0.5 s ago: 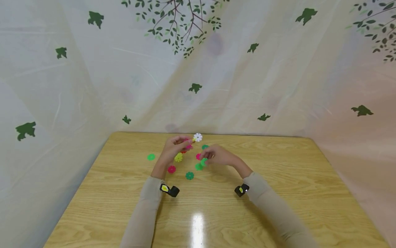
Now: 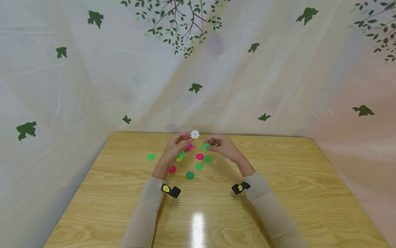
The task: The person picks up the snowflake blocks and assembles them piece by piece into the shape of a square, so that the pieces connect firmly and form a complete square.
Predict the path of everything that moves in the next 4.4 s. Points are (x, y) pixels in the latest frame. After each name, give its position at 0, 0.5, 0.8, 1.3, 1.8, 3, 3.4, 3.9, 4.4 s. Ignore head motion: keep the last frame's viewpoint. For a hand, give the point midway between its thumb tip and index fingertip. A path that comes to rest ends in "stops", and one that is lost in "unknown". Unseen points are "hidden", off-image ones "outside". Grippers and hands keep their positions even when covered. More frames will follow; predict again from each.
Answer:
multicolored snowflake block assembly: (189, 146) (191, 148) (194, 149) (196, 151) (197, 152) (197, 155) (197, 155) (195, 155) (191, 153)
light green snowflake block: (206, 147) (205, 140) (205, 138) (205, 138) (204, 140) (205, 143) (204, 143) (203, 143) (200, 142)
left hand: (192, 138) (195, 139) (198, 140) (199, 142) (197, 141) (199, 142) (199, 142) (197, 142) (195, 140)

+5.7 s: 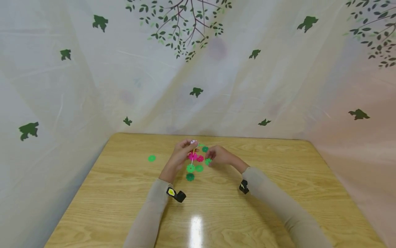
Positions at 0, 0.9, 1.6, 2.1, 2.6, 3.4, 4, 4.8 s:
light green snowflake block: (209, 161) (210, 158) (206, 145) (205, 144) (205, 144) (204, 144) (203, 144) (199, 142)
right hand: (208, 162) (209, 157) (207, 143) stops

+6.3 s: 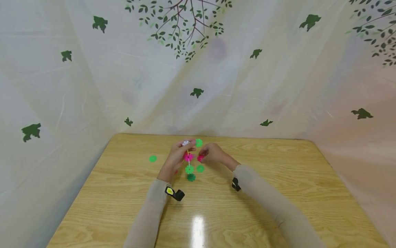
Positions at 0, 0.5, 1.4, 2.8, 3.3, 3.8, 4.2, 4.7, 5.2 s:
pink snowflake block: (200, 158) (202, 160) (205, 156) (206, 142) (207, 143) (207, 141) (207, 142) (206, 142) (203, 142)
right hand: (201, 159) (203, 160) (206, 155) (207, 143) (207, 143) (207, 142) (207, 142) stops

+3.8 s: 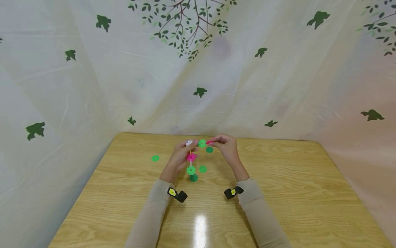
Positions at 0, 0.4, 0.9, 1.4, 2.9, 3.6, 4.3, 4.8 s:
light green snowflake block: (202, 143) (203, 144) (203, 145) (200, 145) (194, 140) (195, 142) (198, 145) (198, 147)
pink snowflake block: (210, 142) (210, 142) (209, 142) (206, 142) (198, 137) (200, 140) (203, 142) (205, 144)
light green snowflake block: (203, 169) (203, 169) (203, 169) (203, 169) (203, 168) (206, 165) (211, 147) (212, 143)
right hand: (210, 142) (210, 142) (209, 142) (207, 143) (204, 170) (207, 164) (213, 145) (214, 140)

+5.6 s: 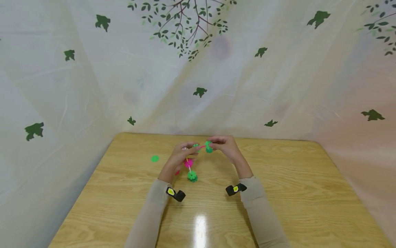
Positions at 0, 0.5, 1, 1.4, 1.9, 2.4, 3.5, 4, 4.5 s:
multicolored snowflake block assembly: (189, 161) (188, 161) (188, 161) (188, 160) (189, 161) (188, 161) (184, 172) stops
light green snowflake block: (196, 146) (196, 147) (196, 147) (196, 147) (197, 147) (196, 147) (186, 163) (182, 163) (182, 164)
light green snowflake block: (208, 145) (208, 146) (208, 147) (208, 146) (207, 147) (206, 145) (192, 151) (187, 150) (189, 152)
left hand: (200, 146) (200, 147) (200, 148) (200, 149) (201, 148) (200, 148) (192, 153) (188, 152) (188, 154)
right hand: (209, 142) (209, 143) (209, 144) (210, 144) (209, 144) (208, 142) (191, 149) (196, 163) (193, 177)

